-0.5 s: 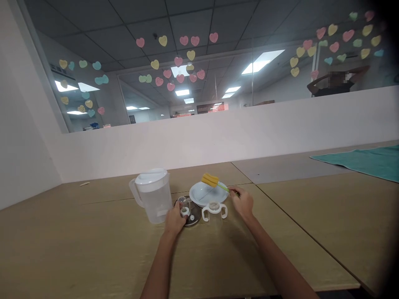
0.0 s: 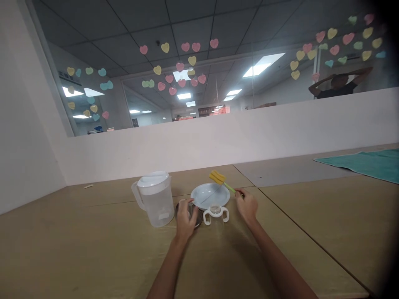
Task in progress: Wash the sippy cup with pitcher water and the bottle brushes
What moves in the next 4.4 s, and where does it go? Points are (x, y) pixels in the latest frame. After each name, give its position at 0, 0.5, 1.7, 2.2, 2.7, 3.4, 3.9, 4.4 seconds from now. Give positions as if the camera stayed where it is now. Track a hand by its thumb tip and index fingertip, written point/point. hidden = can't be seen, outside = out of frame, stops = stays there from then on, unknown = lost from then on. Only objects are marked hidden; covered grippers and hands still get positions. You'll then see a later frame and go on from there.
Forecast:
yellow sponge bottle brush with green handle: (225, 184) (228, 182) (211, 199) (238, 190) (238, 199) (236, 212) stops
clear sippy cup with white handles: (216, 216) (223, 216) (199, 204) (195, 198) (222, 219) (220, 217) stops
clear silicone nipple with weighted straw: (192, 212) (192, 212) (192, 212) (192, 212) (192, 212) hidden hidden (192, 190)
left hand: (195, 208)/(195, 200) (228, 225)/(219, 208) (200, 207)/(200, 196) (199, 200)/(192, 192) (230, 230)/(223, 214) (190, 208)/(193, 208) (193, 210)/(195, 212) (189, 197)/(191, 195)
right hand: (238, 192)/(234, 190) (238, 194)/(233, 191) (230, 198)/(222, 196) (252, 197)/(249, 192) (247, 204)/(244, 201) (231, 192)/(227, 190) (215, 195)/(211, 195) (214, 198)/(212, 198)

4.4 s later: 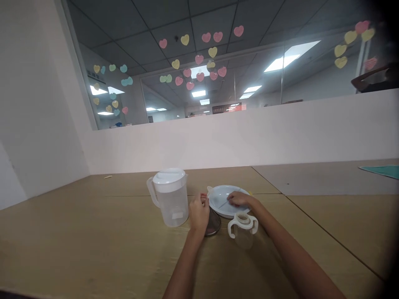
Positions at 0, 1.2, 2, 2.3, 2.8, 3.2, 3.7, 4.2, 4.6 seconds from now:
clear silicone nipple with weighted straw: (209, 191) (222, 205) (222, 204) (222, 203) (223, 205) (223, 203) (221, 206) (225, 205) (231, 203)
thin wire straw brush: (224, 203) (218, 184) (225, 187) (226, 192) (224, 194) (221, 195) (224, 197) (226, 198) (232, 189)
left hand: (206, 199)/(208, 196) (222, 208)/(225, 206) (223, 207)/(226, 207) (223, 206)/(226, 206) (226, 206)/(229, 212) (224, 205)/(228, 209) (224, 203)/(228, 206) (228, 207)/(231, 211) (231, 207)/(234, 210)
right hand: (233, 202)/(230, 202) (224, 192)/(220, 193) (228, 191)/(224, 193) (231, 193)/(227, 196) (228, 203)/(225, 205) (219, 188)/(225, 198) (220, 197)/(226, 206) (220, 189)/(225, 195) (234, 173)/(236, 183)

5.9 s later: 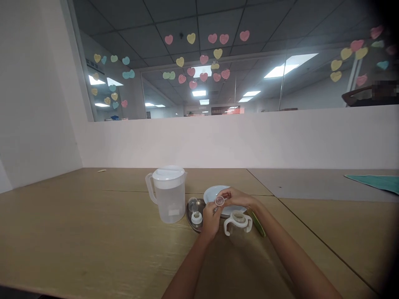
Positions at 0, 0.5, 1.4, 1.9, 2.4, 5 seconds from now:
white screw collar ring: (197, 217) (199, 212) (201, 205) (202, 200) (215, 197) (236, 213)
clear silicone nipple with weighted straw: (219, 201) (225, 203) (229, 193) (234, 207) (239, 231) (239, 211)
right hand: (222, 207)/(217, 202) (229, 206)/(224, 203) (228, 196)/(223, 194) (238, 217)/(232, 204) (211, 200)/(210, 198) (232, 204)/(226, 201)

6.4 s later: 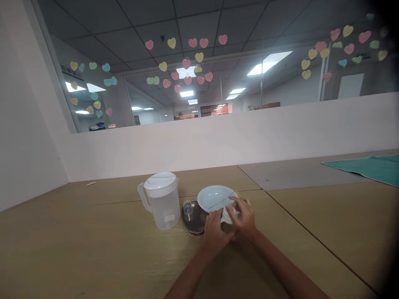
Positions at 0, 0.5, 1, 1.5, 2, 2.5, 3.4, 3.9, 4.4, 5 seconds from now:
white screw collar ring: (228, 213) (226, 216) (225, 212) stops
clear silicone nipple with weighted straw: (228, 208) (227, 208) (225, 207) (224, 206) (224, 206) (221, 206) (220, 207) (218, 207) (220, 208) (222, 209)
clear dome cap: (188, 208) (188, 208) (188, 208) (188, 208) (188, 208) (187, 207) (218, 207) (218, 207) (219, 208) (222, 207)
left hand: (237, 229)/(226, 210) (234, 226)/(225, 210) (233, 229)/(220, 206) (231, 229)/(220, 206) (227, 225)/(218, 206) (194, 214)/(192, 201) (220, 216)/(218, 207) (218, 216)/(214, 202) (216, 218)/(217, 204) (223, 228)/(213, 203)
right hand: (229, 208)/(229, 199) (234, 213)/(230, 211) (226, 212)/(222, 205) unknown

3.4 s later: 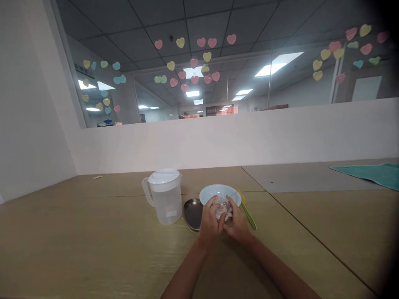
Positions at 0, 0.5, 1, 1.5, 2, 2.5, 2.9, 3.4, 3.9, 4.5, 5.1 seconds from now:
clear dome cap: (221, 204) (220, 204) (221, 205) (225, 205) (228, 203) (231, 199) (244, 193) (230, 202) hidden hidden hidden
left hand: (222, 214)/(220, 205) (219, 214)/(216, 200) (218, 215)/(220, 202) (224, 226)/(216, 201) (229, 223)/(219, 202) (230, 224)/(221, 203) (230, 224)/(221, 203) (230, 224)/(221, 203) stops
right hand: (220, 218)/(226, 197) (221, 216)/(225, 198) (220, 215)/(225, 199) (223, 214)/(226, 199) (224, 213)/(227, 198) (230, 208)/(236, 192) (239, 202)/(249, 189) (237, 208)/(226, 195) (232, 202)/(227, 194) (222, 213)/(225, 202) (230, 207)/(227, 193)

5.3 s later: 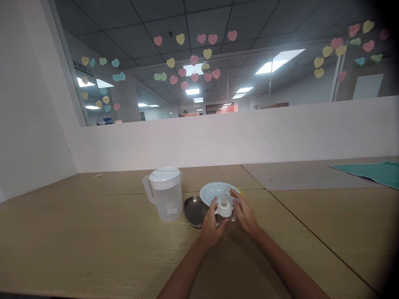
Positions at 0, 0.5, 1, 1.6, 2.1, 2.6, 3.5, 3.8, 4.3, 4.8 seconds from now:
white screw collar ring: (224, 207) (225, 204) (231, 195) (249, 189) (239, 194) (234, 195) (233, 199) (233, 198) (235, 196) (239, 195)
clear silicone nipple with weighted straw: (224, 202) (226, 198) (233, 189) (255, 192) (241, 195) (238, 192) (237, 198) (238, 196) (236, 196) (240, 196)
right hand: (233, 202)/(230, 190) (232, 203)/(229, 192) (232, 198)/(233, 188) (246, 191)/(250, 190) (238, 200)/(233, 194) (233, 197)/(235, 192) (233, 198)/(235, 200) (233, 198)/(234, 195) (232, 198)/(235, 195) (237, 197)/(240, 195)

